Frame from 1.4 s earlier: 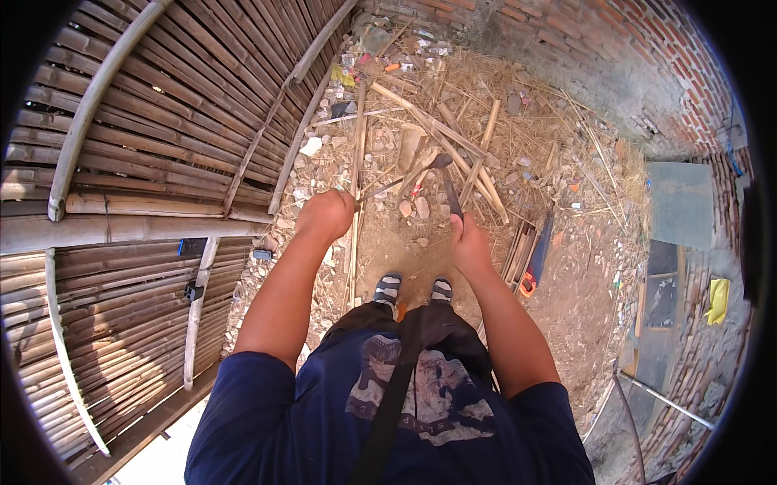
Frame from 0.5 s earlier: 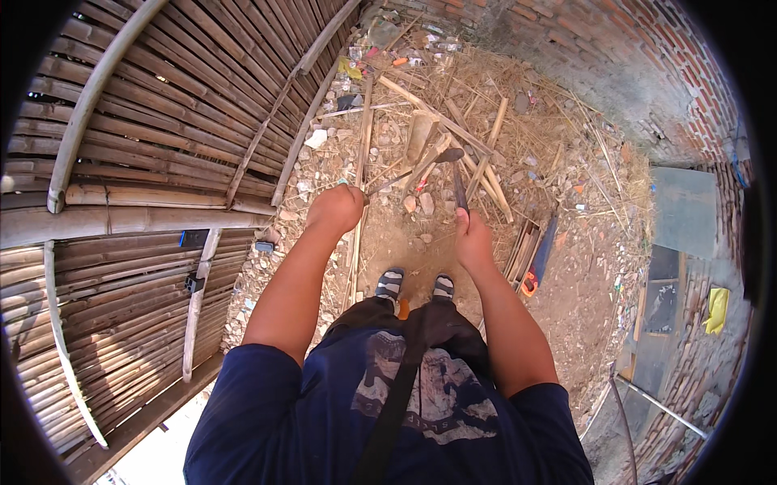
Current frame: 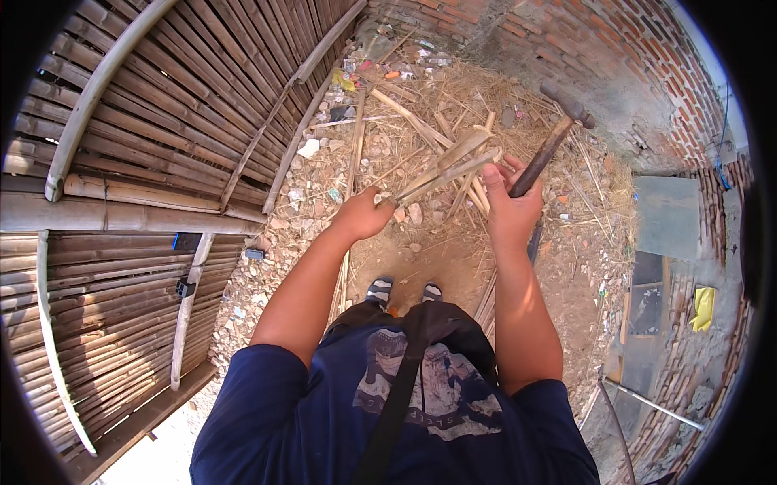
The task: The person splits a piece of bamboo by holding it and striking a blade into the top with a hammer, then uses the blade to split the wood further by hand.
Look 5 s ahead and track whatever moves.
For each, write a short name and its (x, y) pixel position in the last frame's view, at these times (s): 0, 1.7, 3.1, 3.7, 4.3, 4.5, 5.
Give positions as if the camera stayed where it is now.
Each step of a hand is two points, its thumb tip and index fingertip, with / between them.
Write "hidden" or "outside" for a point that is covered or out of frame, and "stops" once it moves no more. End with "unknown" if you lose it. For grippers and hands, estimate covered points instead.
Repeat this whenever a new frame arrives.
wooden-handled hammer: (546, 148) (525, 81) hidden (569, 304) (561, 308) (560, 294) (584, 295)
wooden-handled machete: (419, 188) (421, 196) (411, 174) (393, 212) (476, 235) (479, 229) (490, 225)
long partly split bamboo piece: (455, 164) (457, 164) hidden (442, 236) (483, 250) (491, 237) (500, 237)
left hand: (393, 204)/(375, 189) (386, 396)/(354, 367) (375, 197)/(364, 186) (387, 229)/(367, 214) (433, 246)/(426, 233) (441, 241)/(435, 225) (446, 228)/(442, 220)
right hand: (488, 166)/(505, 174) (486, 124)/(505, 130) unknown

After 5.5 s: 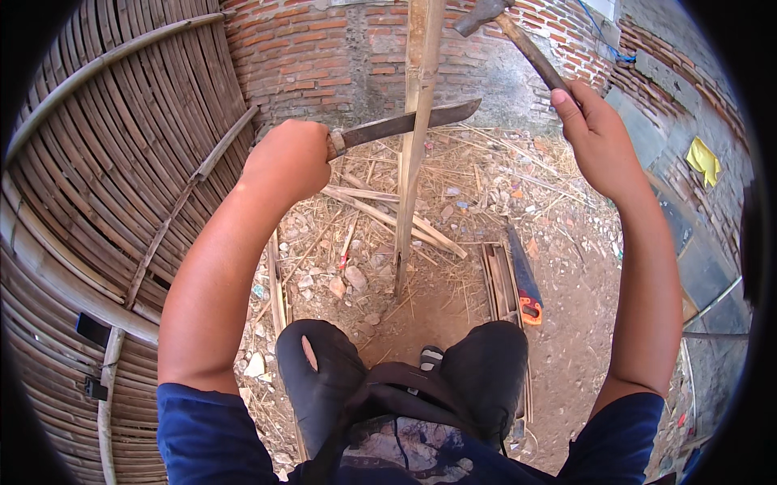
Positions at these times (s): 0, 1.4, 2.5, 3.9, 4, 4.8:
wooden-handled hammer: (531, 51) (498, 97) (478, 119) (489, 93) (495, 71) (486, 101)
wooden-handled machete: hidden (378, 144) (369, 146) (369, 163) (370, 162) (368, 171)
long partly split bamboo piece: hidden (407, 150) (398, 148) (393, 146) stops
right hand: (551, 108)/(556, 120) (528, 112)/(543, 115) (502, 138)/(520, 143) (514, 115)/(528, 122) (520, 101)/(533, 111) (509, 128)/(523, 137)

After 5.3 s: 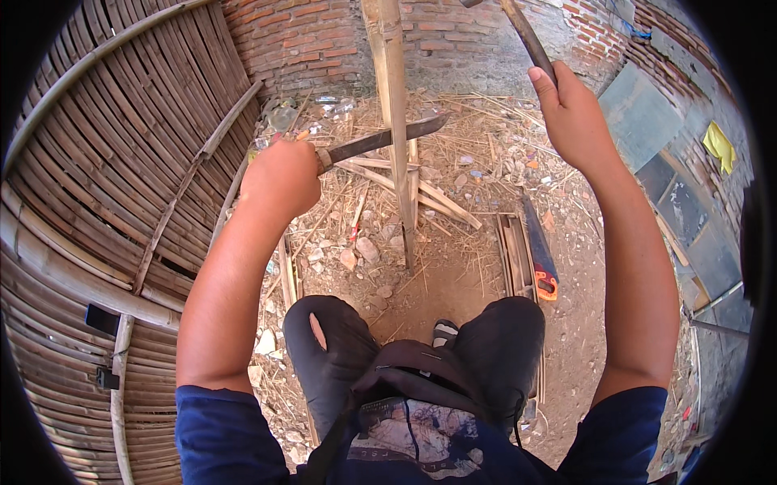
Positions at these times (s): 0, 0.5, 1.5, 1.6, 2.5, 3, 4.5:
wooden-handled hammer: (526, 33) (480, 115) (478, 119) (503, 69) (513, 74) (474, 133) (491, 125)
wooden-handled machete: (373, 142) (384, 148) (383, 163) (384, 160) (381, 172) (388, 175) (386, 190)
long partly split bamboo piece: (396, 115) (406, 117) (403, 120) (404, 123) (399, 129) (407, 130) (400, 137)
left hand: (300, 179)/(297, 172) (310, 189)/(310, 185) (317, 199)/(314, 192) (319, 199)/(317, 194) (322, 208)/(324, 205) (330, 215)/(327, 211) (333, 189)/(325, 193)
right hand: (525, 80)/(541, 95) (500, 147)/(519, 153) (502, 139)/(519, 143) (515, 114)/(526, 123) (507, 116)/(521, 134) (488, 167)/(503, 172) (506, 162)/(504, 175)

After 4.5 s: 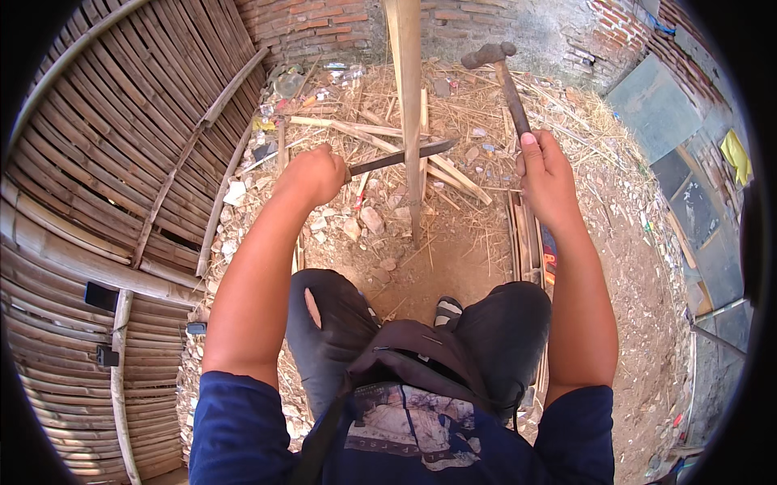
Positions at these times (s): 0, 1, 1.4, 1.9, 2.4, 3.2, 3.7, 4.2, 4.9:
wooden-handled hammer: (511, 95) (520, 122) (539, 116) (527, 129) (496, 157) (523, 127) (519, 133) (508, 141) (476, 176)
wooden-handled machete: (392, 159) (414, 166) (413, 170) (411, 171) (422, 168) (408, 172) stops
long partly split bamboo piece: (409, 103) (443, 106) (443, 107) (440, 107) (452, 108) (429, 109) (429, 111) (420, 115) (421, 113)
left hand: (334, 156)/(326, 160) (353, 164)/(349, 174) (353, 165)/(348, 176) (354, 169)/(348, 177) (367, 167)/(359, 175) (355, 174)/(347, 181) (357, 172)/(348, 179) (354, 173)/(344, 183) (363, 178)/(352, 183)
right hand: (526, 136)/(523, 150) (521, 166)/(528, 177) (541, 159)/(540, 173) (522, 171)/(522, 185) (502, 195)/(512, 202) (508, 172)/(515, 186) (499, 177)/(507, 190) (500, 179)/(507, 190) (490, 194)/(499, 201)

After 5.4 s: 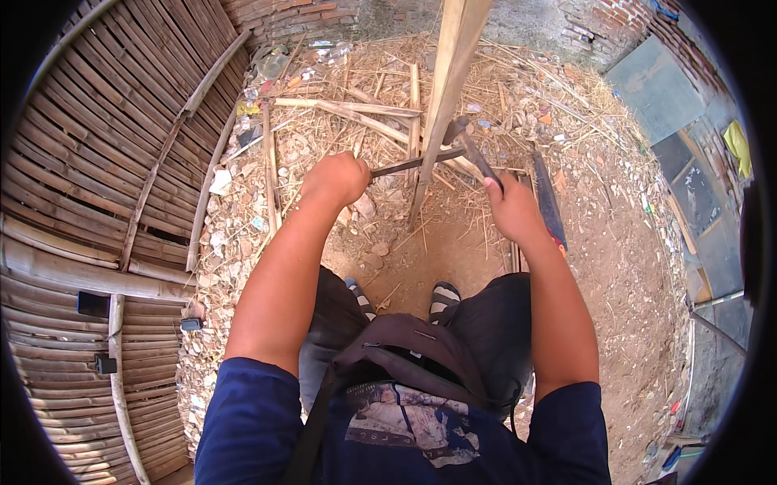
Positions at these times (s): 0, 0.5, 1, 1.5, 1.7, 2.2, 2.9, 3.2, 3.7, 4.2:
wooden-handled hammer: (475, 154) (466, 160) (523, 117) (464, 190) (469, 128) (462, 123) (498, 114) (505, 109) (480, 126) (456, 156)
long partly split bamboo piece: (442, 97) (429, 96) (439, 93) (423, 87) (436, 80) (428, 90) (437, 76) (422, 95) (417, 104) (430, 103)
left hand: (355, 163)/(347, 170) (365, 168)/(347, 161) (345, 193)/(346, 176) (352, 189)/(348, 179) (362, 192)/(358, 182) (361, 200)/(357, 189) (366, 173)/(359, 181) (349, 170)/(349, 178) stops
right hand: (488, 179)/(499, 189) (474, 192)/(486, 201) (511, 162)/(515, 168) (481, 217)/(484, 218) (487, 183)/(485, 180) (464, 176)/(473, 165) (515, 150)/(519, 145) (511, 157)/(514, 154) (497, 163)/(497, 168) (476, 177)/(485, 191)

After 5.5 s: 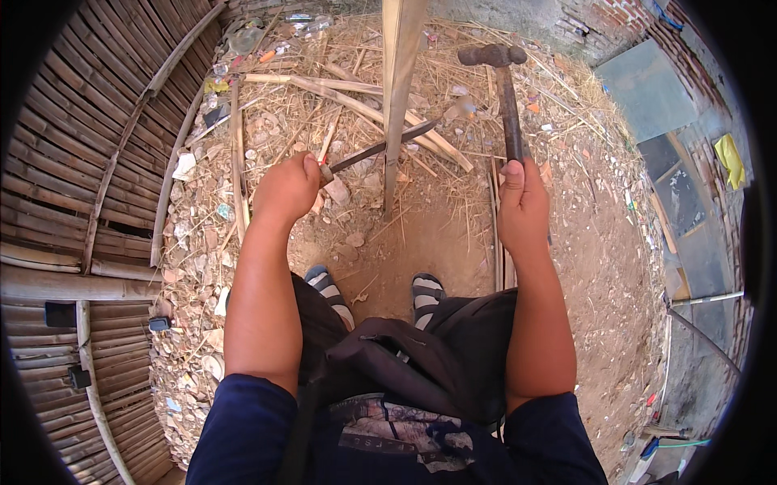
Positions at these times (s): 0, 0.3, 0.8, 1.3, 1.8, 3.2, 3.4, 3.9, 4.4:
wooden-handled hammer: (509, 107) (487, 116) (498, 106) (503, 99) (467, 134) (449, 161) (463, 131) (465, 121) (472, 119)
wooden-handled machete: (373, 150) (371, 148) (367, 148) (369, 151) (372, 155) (376, 161) (379, 159) (374, 163) (372, 168)
long partly split bamboo piece: (396, 90) (395, 83) (388, 88) (393, 97) (398, 99) (406, 103) (403, 96) (394, 99) (389, 104)
left hand: (310, 155)/(307, 166) (309, 154)/(307, 165) (304, 158)/(292, 143) (307, 160)/(299, 144) (313, 159)/(303, 147) (331, 164)/(321, 161) (330, 168)/(318, 163) (328, 173)/(315, 171) (323, 175)/(312, 171)
right hand: (509, 162)/(504, 176) (501, 164)/(500, 181) (503, 160)/(499, 173) (492, 158)/(493, 175) (477, 173)/(484, 188) (463, 188)/(472, 201) (476, 171)/(479, 187) (476, 163)/(478, 178) (474, 161)/(473, 176)

